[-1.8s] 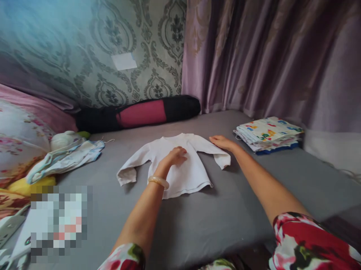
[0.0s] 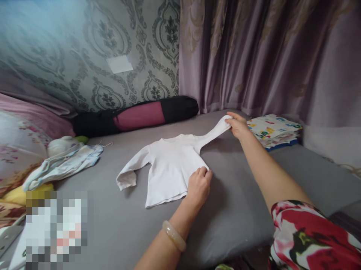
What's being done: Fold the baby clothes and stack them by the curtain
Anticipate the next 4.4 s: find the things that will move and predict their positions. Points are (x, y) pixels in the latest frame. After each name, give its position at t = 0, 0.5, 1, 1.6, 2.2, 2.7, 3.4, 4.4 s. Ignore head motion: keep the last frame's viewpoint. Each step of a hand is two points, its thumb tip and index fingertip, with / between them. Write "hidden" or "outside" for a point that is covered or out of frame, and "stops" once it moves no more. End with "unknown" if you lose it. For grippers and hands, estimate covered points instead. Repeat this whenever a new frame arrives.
left hand: (207, 178)/(211, 176) (213, 177)/(213, 177) (212, 174)/(211, 171) (214, 180)/(212, 171) (216, 181)/(213, 170) (221, 186)/(214, 171) (191, 172)/(188, 164) (141, 168)/(139, 170)

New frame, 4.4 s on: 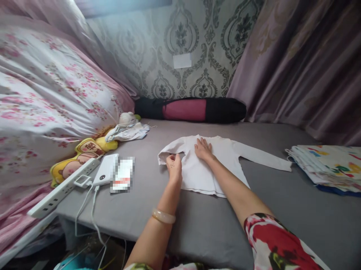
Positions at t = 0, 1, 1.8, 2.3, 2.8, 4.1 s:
left hand: (177, 154)/(175, 155) (163, 135)/(162, 134) (158, 136)/(153, 133) (179, 149)/(181, 149) (177, 146)/(181, 146) unknown
right hand: (196, 144)/(198, 139) (189, 144)/(193, 139) (188, 143)/(192, 139) (175, 182)/(179, 176) (178, 180)/(178, 181) (249, 192)/(241, 185)

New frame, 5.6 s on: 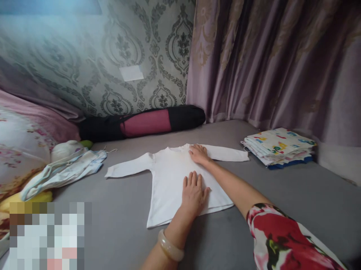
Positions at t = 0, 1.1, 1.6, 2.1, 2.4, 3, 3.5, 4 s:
left hand: (207, 187)/(201, 175) (200, 182)/(181, 170) (190, 178)/(172, 168) (176, 174)/(165, 168) (167, 172)/(163, 167) (178, 185)/(174, 176) (184, 196)/(178, 181) (186, 197)/(181, 182)
right hand: (191, 150)/(191, 146) (188, 144)/(186, 144) (168, 148)/(166, 148) (168, 148)/(167, 146) (172, 166)/(172, 158) (188, 196)/(181, 186) (202, 182)/(199, 171) (231, 159)/(229, 154)

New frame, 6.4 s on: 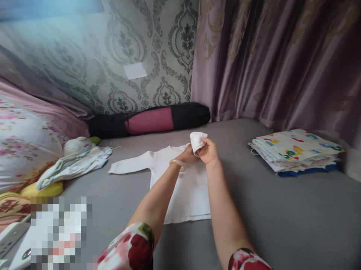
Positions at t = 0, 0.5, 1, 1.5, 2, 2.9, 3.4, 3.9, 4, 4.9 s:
left hand: (200, 157)/(199, 148) (164, 156)/(161, 153) (168, 156)/(168, 150) (168, 160)/(170, 156) (168, 160)/(170, 155) (177, 163)/(176, 156) (176, 162)/(174, 155) (175, 161)/(172, 154) stops
right hand: (201, 140)/(201, 137) (179, 152)/(179, 150) (171, 161)/(166, 163) (172, 160)/(176, 153) (182, 158)/(188, 150) (179, 161)/(177, 154) unknown

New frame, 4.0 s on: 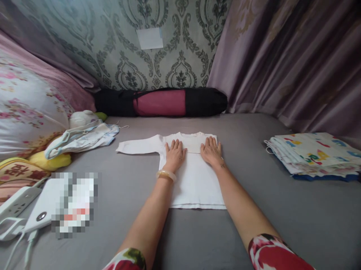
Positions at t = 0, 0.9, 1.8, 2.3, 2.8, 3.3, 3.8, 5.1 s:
left hand: (185, 149)/(182, 142) (183, 148)/(181, 141) (183, 148)/(181, 139) (157, 136)/(155, 132) (141, 140)/(141, 137) (134, 149)/(128, 146) (130, 145)/(128, 138) (188, 143)/(191, 139)
right hand: (203, 144)/(208, 138) (210, 141)/(215, 137) (197, 141)/(201, 135) (172, 143)/(176, 136) (172, 144)/(175, 137) (162, 148)/(164, 140) (163, 148)/(165, 140) (207, 136)/(202, 139)

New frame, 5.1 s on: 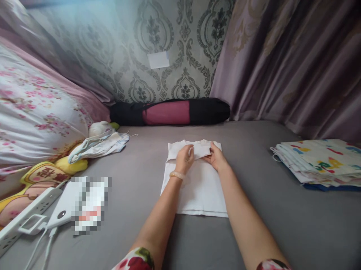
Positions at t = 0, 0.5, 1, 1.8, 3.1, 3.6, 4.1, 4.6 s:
left hand: (192, 150)/(195, 146) (178, 153)/(177, 149) (185, 149)/(181, 143) (191, 153)/(189, 148) (182, 148)/(178, 146) (182, 150)/(175, 147) (189, 183)/(189, 165) (196, 221)/(199, 203)
right hand: (210, 143)/(205, 146) (208, 149)/(210, 144) (211, 151)/(211, 144) (194, 154)/(193, 148) (207, 150)/(212, 145) (210, 151)/(216, 147) (203, 183)/(200, 171) (204, 212)/(195, 199)

